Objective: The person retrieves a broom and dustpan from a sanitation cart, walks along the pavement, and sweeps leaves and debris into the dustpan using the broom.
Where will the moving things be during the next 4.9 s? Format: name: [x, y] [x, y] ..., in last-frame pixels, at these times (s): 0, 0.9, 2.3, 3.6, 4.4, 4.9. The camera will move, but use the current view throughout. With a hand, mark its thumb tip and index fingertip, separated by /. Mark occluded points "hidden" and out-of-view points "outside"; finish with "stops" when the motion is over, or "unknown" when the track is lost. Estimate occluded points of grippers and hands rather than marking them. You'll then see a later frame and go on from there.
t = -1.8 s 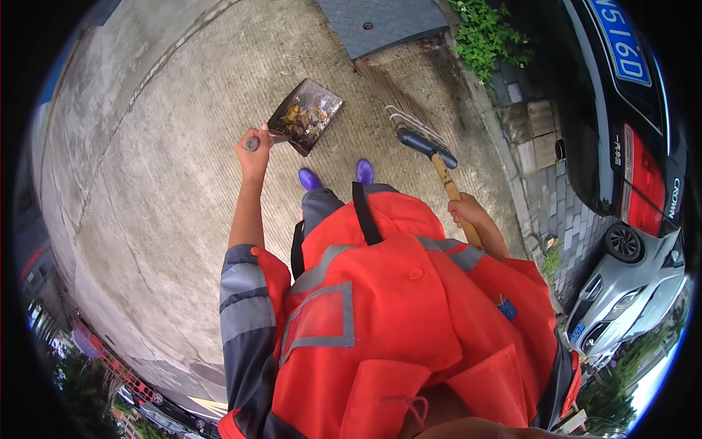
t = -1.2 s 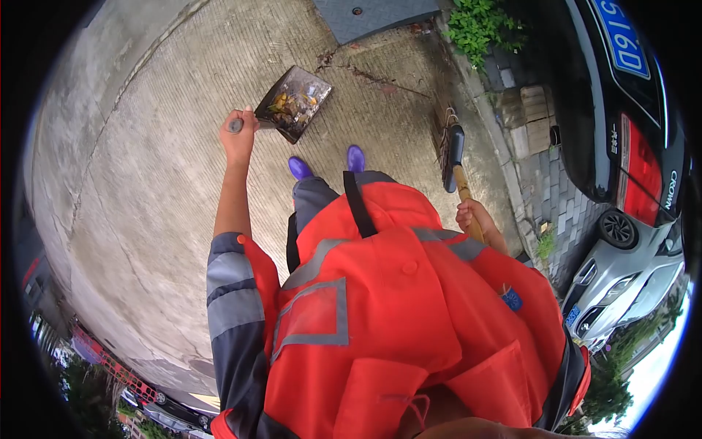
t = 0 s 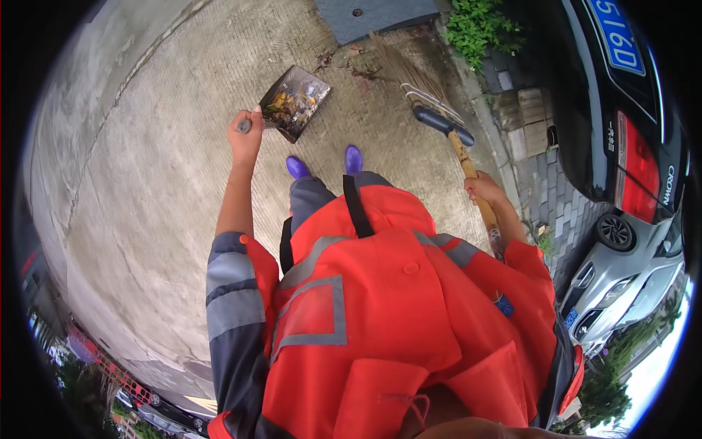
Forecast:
long-handled metal dustpan: [294, 104] [291, 104] [279, 108] [270, 128] [262, 127] [271, 123]
straw broom with bamboo handle: [441, 123] [421, 131] [394, 149] [389, 139] [379, 160] [386, 139]
left hand: [259, 109]/[258, 124] [257, 105]/[256, 121] [249, 107]/[249, 122] [239, 124]/[239, 139] [230, 123]/[231, 138] [238, 120]/[242, 134]
right hand: [465, 184]/[468, 185] [452, 195]/[455, 194] [440, 218]/[445, 209] [432, 204]/[436, 199] [434, 222]/[438, 214] [429, 197]/[434, 187]

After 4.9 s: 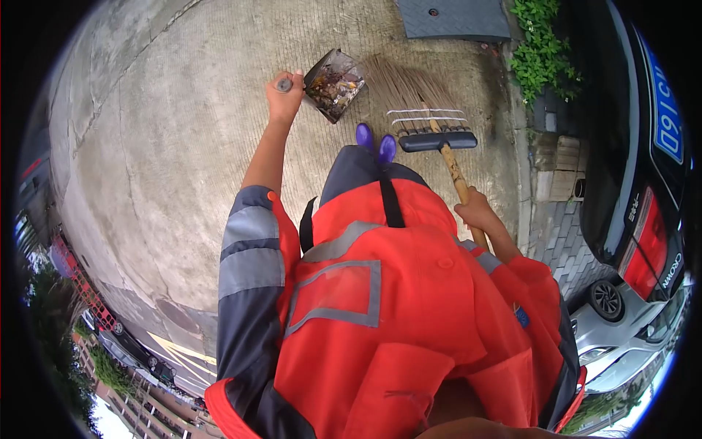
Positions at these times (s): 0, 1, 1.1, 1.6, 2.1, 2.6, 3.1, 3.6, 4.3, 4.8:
long-handled metal dustpan: [333, 86] [452, 71] [464, 74] [476, 71] [472, 67] [471, 71] [471, 74] [472, 79] [467, 79] [466, 76]
straw broom with bamboo handle: [437, 138] [543, 133] [545, 125] [549, 143] [543, 143] [545, 121] [543, 139] [544, 139] [547, 129] [541, 147]
left hand: [302, 72]/[300, 87] [374, 61]/[371, 78] [397, 54]/[393, 69] [446, 49]/[442, 61] [446, 46]/[438, 58] [445, 53]/[438, 65] [443, 59]/[436, 71] [447, 62]/[440, 73] [449, 61]/[441, 74] [443, 59]/[436, 71]
right hand: [460, 206]/[467, 199] [537, 196]/[537, 199] [540, 184]/[540, 187] [556, 206]/[555, 207] [555, 207]/[555, 207] [550, 174]/[551, 176] [556, 207]/[557, 205] [560, 199]/[562, 193] [552, 182]/[554, 180] [561, 214]/[562, 210]

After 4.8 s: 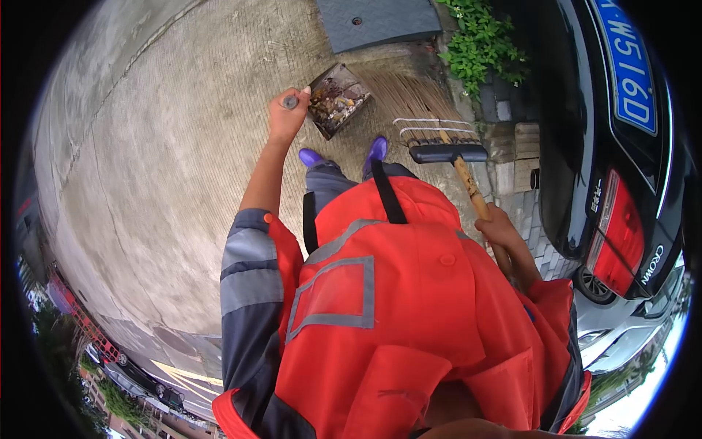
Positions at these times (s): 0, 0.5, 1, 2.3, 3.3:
long-handled metal dustpan: [337, 100] [324, 104] [279, 116] [88, 160] hidden
straw broom with bamboo handle: [448, 150] [430, 154] [401, 136] [151, 27] hidden
left hand: [308, 91]/[304, 105] [312, 89]/[308, 104] [245, 134]/[250, 147] [78, 193]/[85, 194] unknown
right hand: [479, 222]/[484, 216] [468, 222]/[476, 211] [450, 227]/[460, 213] [182, 27]/[187, 24] unknown

